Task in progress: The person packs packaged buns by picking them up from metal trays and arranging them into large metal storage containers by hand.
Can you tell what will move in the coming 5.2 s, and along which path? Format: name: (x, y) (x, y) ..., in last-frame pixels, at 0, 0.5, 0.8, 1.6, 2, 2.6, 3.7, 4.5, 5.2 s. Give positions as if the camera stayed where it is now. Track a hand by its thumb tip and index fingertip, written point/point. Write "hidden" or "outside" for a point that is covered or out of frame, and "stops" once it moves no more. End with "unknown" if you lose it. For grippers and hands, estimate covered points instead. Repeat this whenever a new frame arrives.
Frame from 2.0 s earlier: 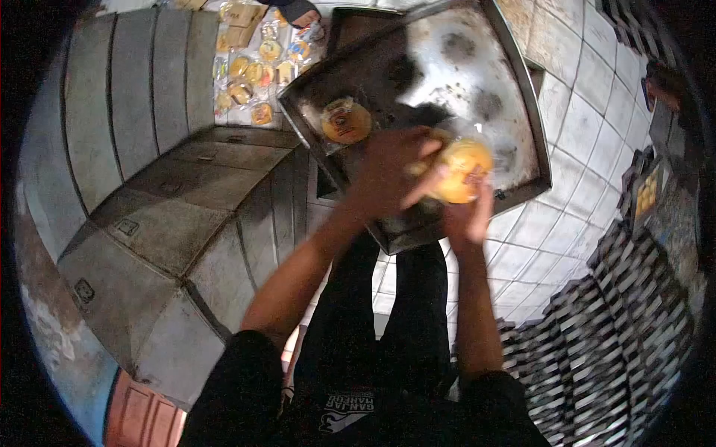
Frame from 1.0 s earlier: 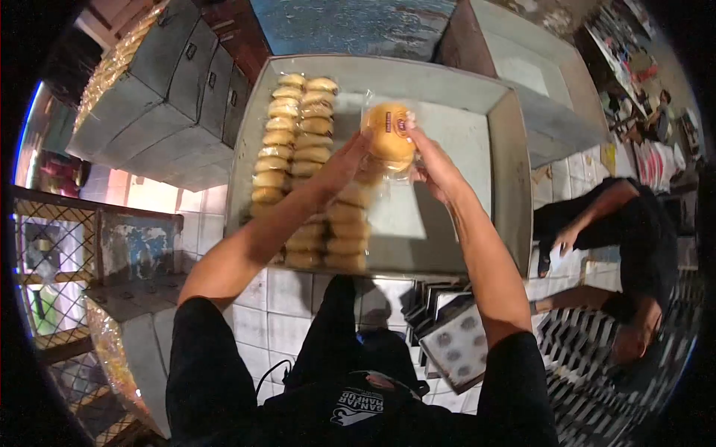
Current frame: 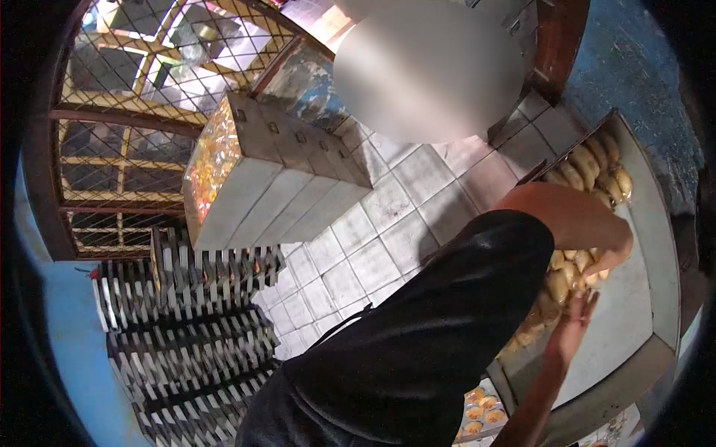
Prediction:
stack of wrapped buns: hidden hidden hidden (472, 411) (476, 440) (487, 419) (661, 259) (623, 217) (616, 217)
left hand: (563, 277)/(586, 266) outside/(533, 444) (458, 442)/(467, 437) (476, 418)/(473, 415) (482, 443)/(487, 435) (478, 426)/(490, 413) (666, 271)/(666, 253) (617, 262)/(644, 235) outside
right hand: (581, 296)/(596, 288) (427, 424)/(434, 411) (449, 416)/(449, 415) (473, 424)/(476, 424) (477, 446)/(478, 441) (491, 434)/(499, 424) (675, 296)/(669, 265) (652, 252)/(638, 230) (476, 446)/(480, 434)

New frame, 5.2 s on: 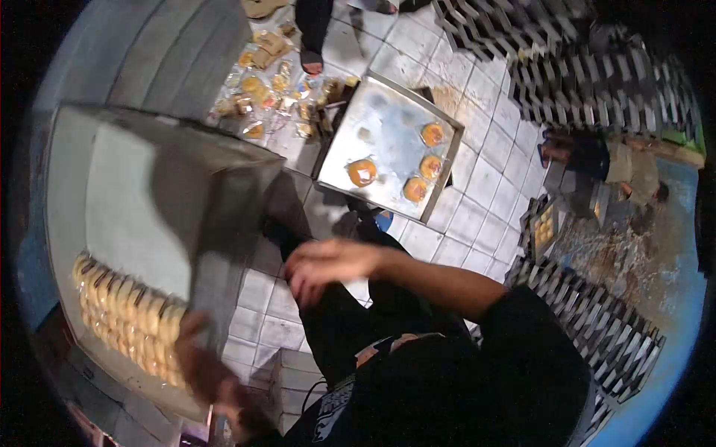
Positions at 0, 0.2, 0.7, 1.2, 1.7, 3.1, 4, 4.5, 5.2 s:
stack of wrapped buns: (415, 189) (426, 181) (443, 160) (445, 134) (377, 171) (174, 310) (163, 304) stops
left hand: (217, 379)/(173, 329) (394, 210)/(389, 196) (429, 157)/(421, 155) (449, 122)/(436, 122) (374, 169)/(370, 160) (173, 321)/(152, 264) (339, 361)/(325, 346) (357, 360)/(343, 341) (344, 335)/(336, 321)
right hand: (306, 278)/(295, 275) (413, 189)/(416, 191) (440, 167)/(443, 167) (458, 132)/(446, 132) (399, 169)/(379, 170) (166, 315)/(176, 284) (478, 305)/(476, 305) (417, 320)/(416, 315) (427, 332)/(425, 324)

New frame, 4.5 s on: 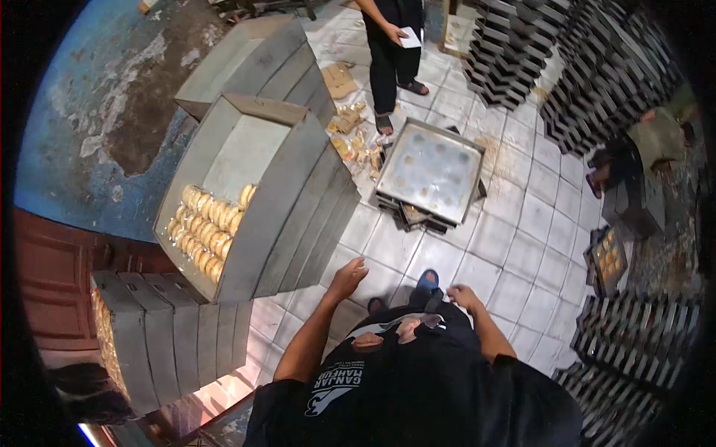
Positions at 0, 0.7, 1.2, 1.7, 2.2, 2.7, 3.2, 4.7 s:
stack of wrapped buns: hidden hidden (420, 180) (444, 173) (469, 166) (446, 144) (435, 121) (201, 185)
left hand: (368, 272)/(363, 262) (368, 268)/(365, 261) (402, 212)/(401, 213) (428, 184)/(429, 190) (472, 166)/(470, 171) (444, 159)/(442, 161) (440, 131)/(437, 131) (216, 182)/(209, 165)
right hand: (446, 289)/(448, 291) (465, 323)/(465, 318) (418, 192)/(424, 195) (440, 184)/(450, 182) (478, 180)/(471, 183) (452, 148)/(456, 151) (446, 121)/(444, 127) (213, 169)/(236, 178)

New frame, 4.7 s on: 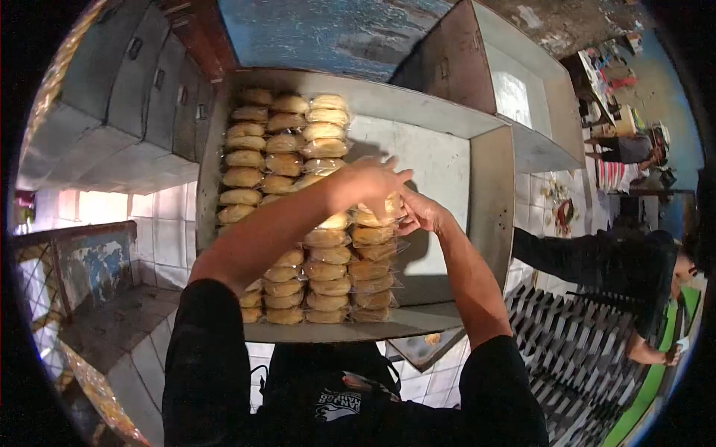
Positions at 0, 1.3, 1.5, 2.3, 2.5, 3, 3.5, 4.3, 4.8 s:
stack of wrapped buns: hidden (420, 316) (418, 313) (440, 345) (449, 323) (445, 339) (481, 367) (377, 142) (371, 148)
left hand: (382, 215)/(403, 169) (458, 364)/(462, 353) (455, 334)/(458, 330) (454, 346)/(446, 339) (456, 327)/(456, 318) (451, 341)/(453, 325) (462, 410)/(476, 365) (380, 148)/(380, 105) (360, 152)/(374, 127)
right hand: (396, 179)/(385, 198) (428, 323)/(421, 327) (430, 315)/(423, 319) (444, 353)/(441, 345) (456, 330)/(450, 324) (447, 348)/(443, 339) (483, 417)/(516, 349) (416, 126)/(393, 122) (484, 178)/(463, 155)

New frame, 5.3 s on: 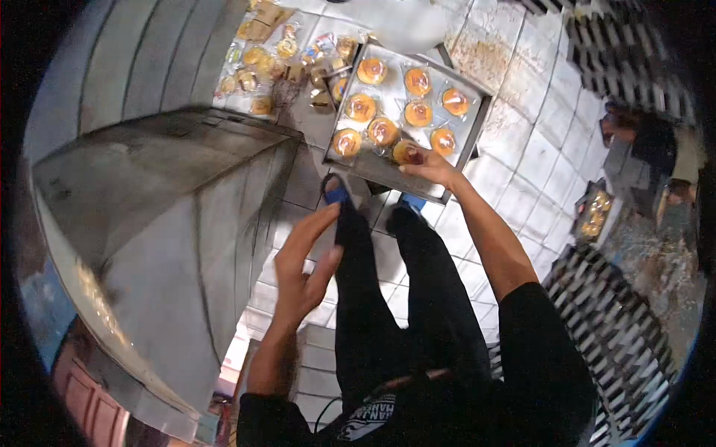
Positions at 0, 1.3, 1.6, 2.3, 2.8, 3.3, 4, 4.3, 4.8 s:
stack of wrapped buns: (407, 154) (443, 135) (448, 128) (434, 191) (75, 353) (154, 298) (146, 307) stops
stack of wrapped buns: (360, 107) (360, 107) (360, 107) (360, 107) (360, 107) (360, 107) (360, 107) (360, 107) (391, 107)
left hand: (338, 249)/(335, 213) (439, 130)/(435, 112) (438, 120)/(434, 105) (424, 238)/(395, 176) (84, 399)/(74, 355) (129, 293)/(102, 255) (134, 312)/(109, 264) (218, 407)/(192, 322) (385, 60)/(377, 60)
right hand: (401, 170)/(405, 151) (462, 135)/(446, 128) (461, 128)/(454, 120) (453, 177)/(437, 170) unknown

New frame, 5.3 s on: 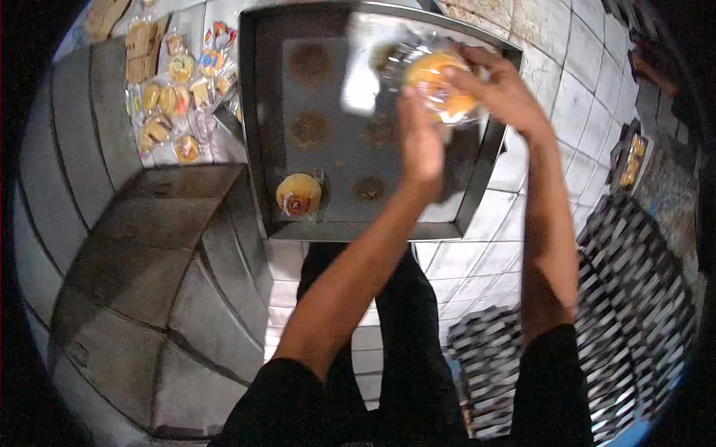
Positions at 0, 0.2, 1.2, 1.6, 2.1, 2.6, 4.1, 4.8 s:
stack of wrapped buns: (441, 86) (465, 86) hidden outside (131, 423) (137, 432) hidden hidden
stack of blue-label wrapped buns: hidden hidden hidden hidden hidden hidden (384, 108) (392, 22)
left hand: (405, 89)/(418, 82) (428, 90)/(436, 80) unknown
right hand: (446, 73)/(456, 52) (465, 68)/(464, 64) unknown

